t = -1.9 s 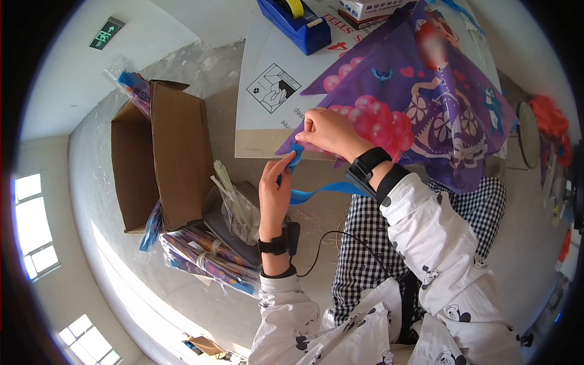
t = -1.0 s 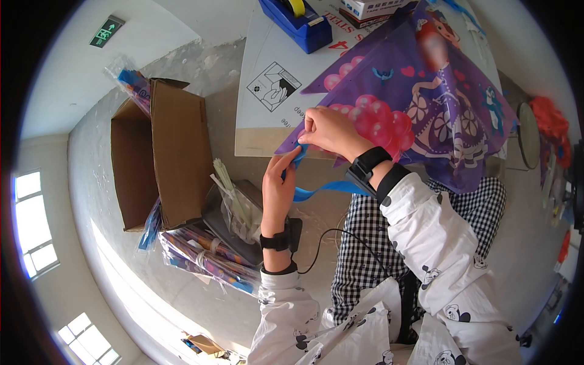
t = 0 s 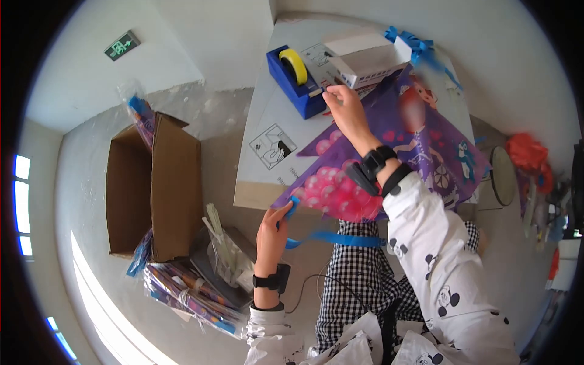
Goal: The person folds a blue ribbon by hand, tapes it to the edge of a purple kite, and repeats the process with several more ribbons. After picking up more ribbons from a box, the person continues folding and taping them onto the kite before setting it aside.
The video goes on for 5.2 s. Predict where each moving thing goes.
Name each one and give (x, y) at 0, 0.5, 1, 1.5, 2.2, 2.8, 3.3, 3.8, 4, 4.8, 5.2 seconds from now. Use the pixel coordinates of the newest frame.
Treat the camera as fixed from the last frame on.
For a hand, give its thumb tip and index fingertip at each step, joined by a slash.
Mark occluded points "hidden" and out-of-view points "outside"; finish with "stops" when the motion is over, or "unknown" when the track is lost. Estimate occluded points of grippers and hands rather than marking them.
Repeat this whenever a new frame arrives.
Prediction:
purple princess kite: (401, 157) (422, 155) (412, 153) (402, 152) (398, 154) (400, 154) (400, 154) (395, 151) (392, 151) (402, 156) (399, 158)
narrow blue ribbon: (291, 209) (296, 211) (293, 209) (292, 209) (289, 211) (288, 211) (288, 214) (281, 216) (277, 221) (281, 231) (296, 266)
narrow blue ribbon: (338, 238) (325, 237) (338, 238) (338, 238) (336, 238) (337, 237) (339, 238) (337, 237) (337, 237) (316, 240) (311, 282)
left hand: (281, 221)/(288, 205) (292, 220)/(297, 205) (282, 220)/(290, 203) (282, 220)/(289, 203) (282, 221)/(289, 205) (282, 221)/(289, 204) (282, 222)/(289, 205) (281, 220)/(280, 210) (279, 221)/(277, 215) (272, 258)/(272, 254) (247, 321)/(247, 317)
right hand: (323, 92)/(329, 92) (312, 86)/(319, 89) (308, 70)/(311, 82) (317, 100)/(319, 111) (293, 164)/(295, 165) (295, 192)/(287, 182) (298, 193)/(285, 182) (297, 190)/(295, 170) (290, 195)/(302, 178) (291, 199)/(302, 179) (334, 232)/(337, 214)

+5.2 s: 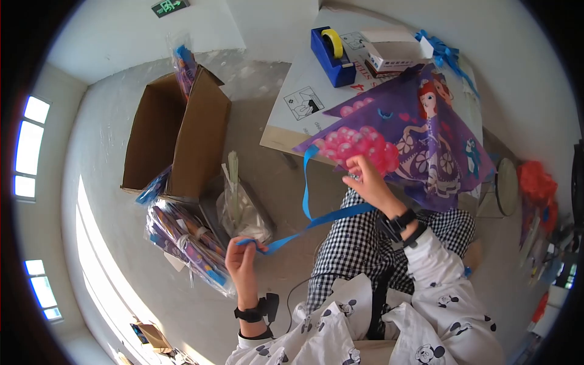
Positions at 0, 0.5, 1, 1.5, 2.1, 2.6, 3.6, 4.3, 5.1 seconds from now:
purple princess kite: (411, 137) (411, 137) (411, 137) (405, 139) (410, 148) (404, 147) (426, 129) (431, 124) (425, 119)
narrow blue ribbon: (315, 223) (184, 328) (376, 271) (423, 153) (411, 50) stops
left hand: (248, 244)/(249, 239) (103, 323)/(104, 310) (443, 280)/(456, 271) (345, 176)/(335, 148) (329, 174)/(325, 144) (312, 128)/(304, 108) (437, 169)/(437, 150) (437, 170)/(435, 151) unknown
right hand: (344, 180)/(349, 165) (395, 280)/(398, 263) (420, 285)/(418, 277) (452, 136)/(448, 126) (452, 129)/(452, 112) (446, 174)/(459, 159) (429, 272)/(431, 270) (426, 254)/(426, 253) (427, 253)/(426, 252)

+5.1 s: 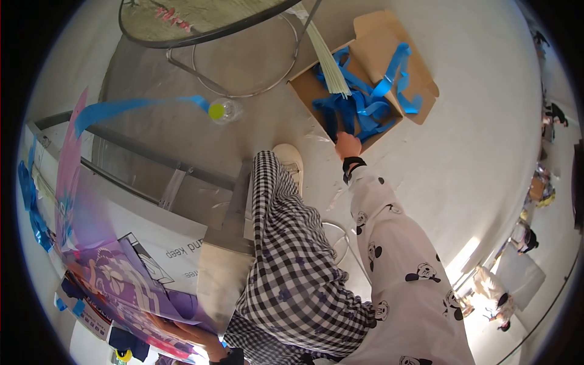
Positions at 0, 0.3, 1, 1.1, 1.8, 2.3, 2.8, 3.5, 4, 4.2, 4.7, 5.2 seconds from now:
purple princess kite: (113, 280) (113, 282) (121, 275) (122, 272) (126, 287) stops
bunch of wide blue ribbons: (347, 126) (348, 122) (391, 122) (424, 138) outside outside outside outside outside outside stops
right hand: (338, 141)/(337, 139) (339, 139)/(340, 139) (397, 131)/(401, 132) (443, 141)/(443, 138) outside outside outside unknown

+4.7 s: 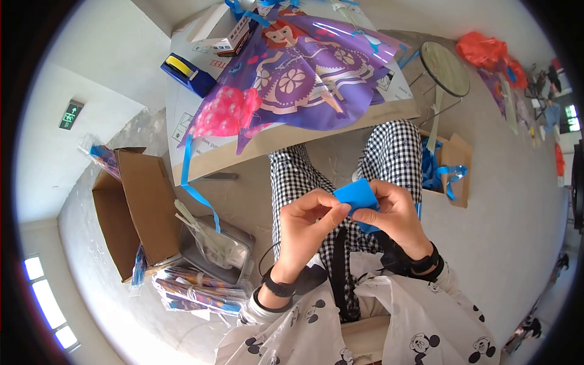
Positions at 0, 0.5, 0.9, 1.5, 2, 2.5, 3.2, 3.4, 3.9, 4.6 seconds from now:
bunch of wide blue ribbons: (358, 198) (364, 198) (381, 216) (378, 201) (374, 208) (375, 214) (390, 218) (393, 190) (405, 131) (396, 114)
left hand: (344, 207)/(341, 209) (345, 203)/(338, 203) (346, 207)/(340, 202) (342, 213)/(339, 197) (340, 228)/(337, 200) (343, 240)/(341, 211) (353, 234)/(350, 222) (354, 214)/(365, 208) (366, 160)/(360, 137) (362, 119)/(360, 121)
right hand: (352, 214)/(357, 207) (371, 197)/(366, 187) (408, 173)/(398, 176) (363, 210)/(366, 200) (357, 228)/(357, 210) (361, 238)/(356, 218) (371, 244)/(369, 221) (375, 205)/(376, 193) (390, 133)/(392, 130) (387, 116)/(380, 117)

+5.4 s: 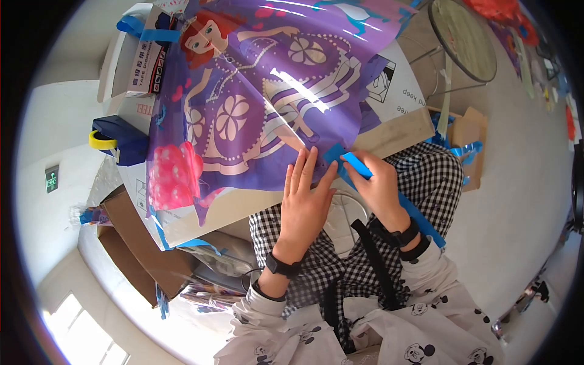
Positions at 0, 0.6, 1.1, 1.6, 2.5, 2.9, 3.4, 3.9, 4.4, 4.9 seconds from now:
wide blue ribbon: (335, 155) (338, 157) (340, 157) (344, 156) (345, 155) (343, 154) (334, 156) (331, 167) (331, 169) (329, 154)
left hand: (330, 190)/(333, 164) (328, 191)/(332, 162) (327, 191)/(333, 163) (223, 177)/(212, 160) (110, 153)/(116, 157) (123, 158)/(128, 157) (286, 154)/(287, 144) (333, 146)/(342, 128) (341, 142)/(345, 127) (321, 143)/(303, 123)

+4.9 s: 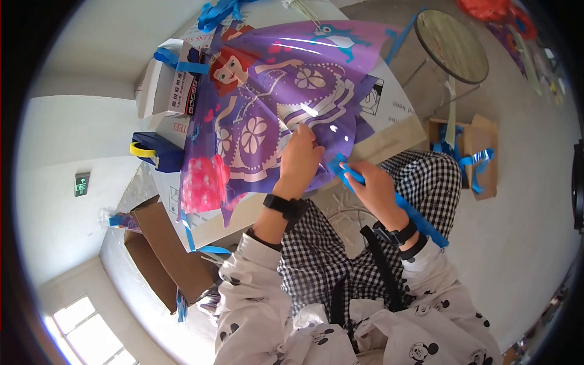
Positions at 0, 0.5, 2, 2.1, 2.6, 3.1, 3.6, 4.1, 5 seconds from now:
bunch of wide blue ribbons: (358, 177) (436, 216) (351, 333) (350, 332) (368, 327) (346, 323) (348, 332) (348, 335) (339, 304)
wide blue ribbon: (339, 167) (385, 206) (392, 212) stops
left hand: (325, 153)/(310, 138) (347, 186)/(334, 166) (320, 331)/(320, 328) (316, 327)/(317, 323) (340, 332)/(342, 327) (328, 328)/(327, 324) (323, 341)/(326, 331) (325, 343)/(327, 335) (320, 300)/(319, 291)
right hand: (348, 174)/(347, 167) (414, 219)/(415, 204) (358, 323)/(353, 314) (366, 317)/(360, 309) (364, 337)/(365, 309) (326, 334)/(335, 317) (335, 336)/(342, 322) (334, 339)/(340, 325) (326, 312)/(325, 288)

